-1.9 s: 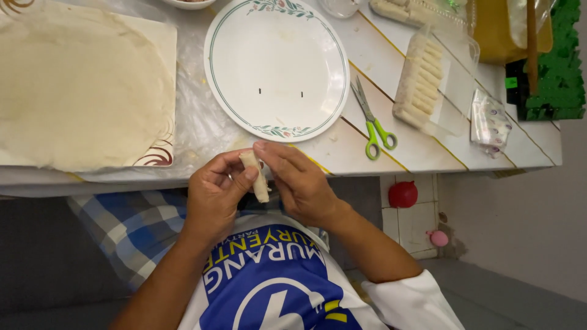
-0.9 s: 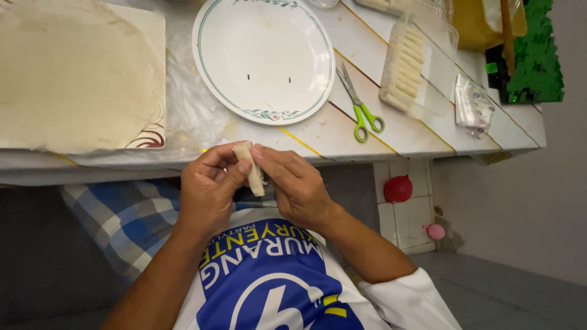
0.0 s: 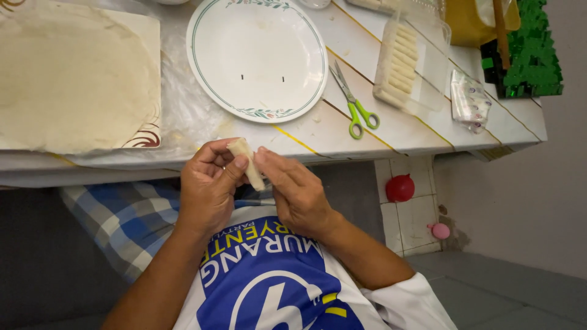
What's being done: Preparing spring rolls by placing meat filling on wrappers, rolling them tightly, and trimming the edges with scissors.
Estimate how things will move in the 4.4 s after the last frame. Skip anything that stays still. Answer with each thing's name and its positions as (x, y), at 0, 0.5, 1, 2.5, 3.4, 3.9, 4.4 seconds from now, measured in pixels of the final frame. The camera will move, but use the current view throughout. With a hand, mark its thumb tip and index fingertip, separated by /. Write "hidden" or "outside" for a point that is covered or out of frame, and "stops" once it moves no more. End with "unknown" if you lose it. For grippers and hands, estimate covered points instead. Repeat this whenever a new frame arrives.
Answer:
small rolled spring roll: (248, 164) (259, 166) (263, 169) (278, 173) (282, 179) (286, 176) (282, 179)
left hand: (242, 159)/(238, 142) (250, 162)/(243, 147) (264, 174)/(260, 156) (271, 177)/(276, 162) (281, 184)/(285, 171) stops
right hand: (270, 176)/(253, 159) (248, 185)/(257, 149) (264, 177)/(264, 161) (280, 180)/(283, 163) (285, 184)/(287, 170) (284, 191)/(297, 154) (283, 183)/(287, 170)

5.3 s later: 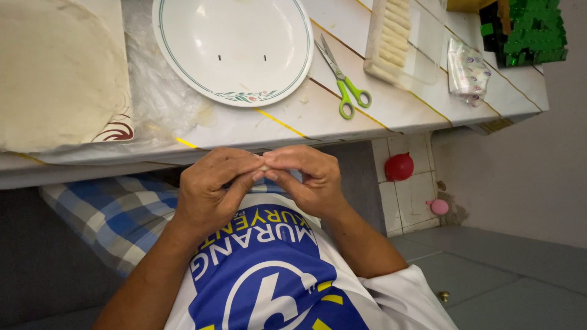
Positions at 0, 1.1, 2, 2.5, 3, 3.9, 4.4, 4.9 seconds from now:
left hand: (259, 168)/(265, 163) (256, 168)/(257, 153) (254, 164)/(255, 151) (257, 166)/(260, 159) (258, 167)/(260, 158) (256, 167)/(259, 154) stops
right hand: (265, 174)/(267, 161) (270, 165)/(272, 158) (267, 165)/(268, 155) (264, 168)/(266, 151) (263, 167)/(264, 157) (273, 168)/(275, 156) (274, 166)/(276, 155) (278, 164)/(279, 156)

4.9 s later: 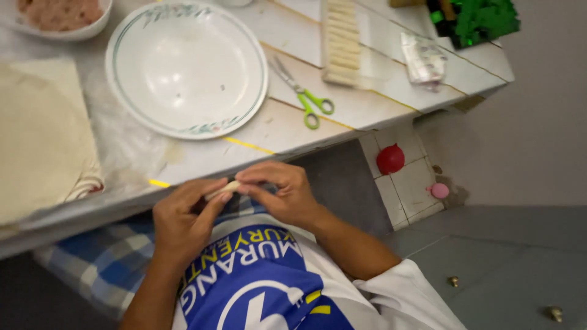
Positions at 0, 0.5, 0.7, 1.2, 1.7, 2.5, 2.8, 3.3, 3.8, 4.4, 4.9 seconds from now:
small rolled spring roll: (225, 189) (246, 175) (263, 157) (377, 10) (344, 1) (337, 5) (336, 4) stops
left hand: (228, 195)/(225, 180) (250, 178)/(249, 166) (268, 161)/(270, 146) (272, 142)/(254, 102) (272, 137)/(256, 104) (281, 140)/(266, 109) (280, 141)/(267, 112) stops
right hand: (238, 189)/(239, 181) (265, 171)/(263, 162) (284, 150)/(280, 141) outside/(379, 1) outside (348, 8)/(343, 4) (351, 1)/outside (358, 1)/(345, 1) (354, 7)/(345, 6) outside outside

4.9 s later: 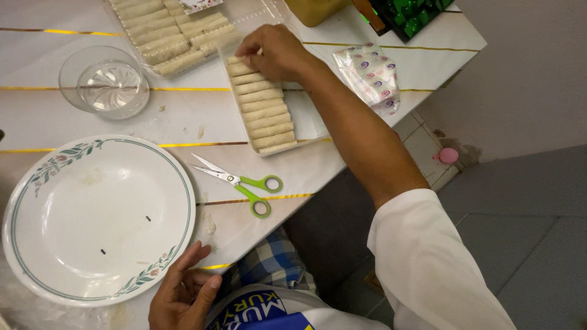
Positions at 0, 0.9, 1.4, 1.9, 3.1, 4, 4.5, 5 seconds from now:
thin round spring roll wrapper: outside outside outside outside (43, 276) (38, 272) (42, 268) (42, 269)
left hand: (218, 279)/(198, 242) (218, 285)/(197, 246) (179, 326)/(163, 288) outside outside outside outside outside
right hand: (247, 59)/(240, 57) (260, 52)/(251, 47) (175, 205)/(157, 183) outside outside outside outside outside

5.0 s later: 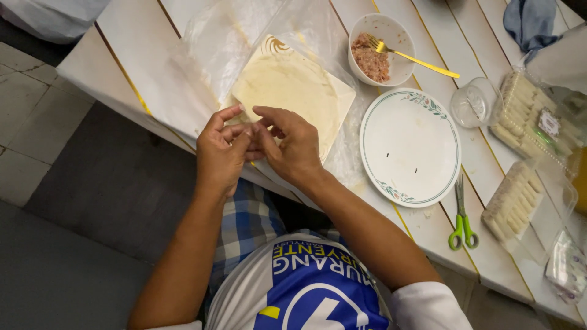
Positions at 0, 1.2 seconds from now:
left hand: (250, 129)/(239, 106) (254, 110)/(245, 95)
right hand: (257, 125)/(254, 111) (281, 126)/(284, 111)

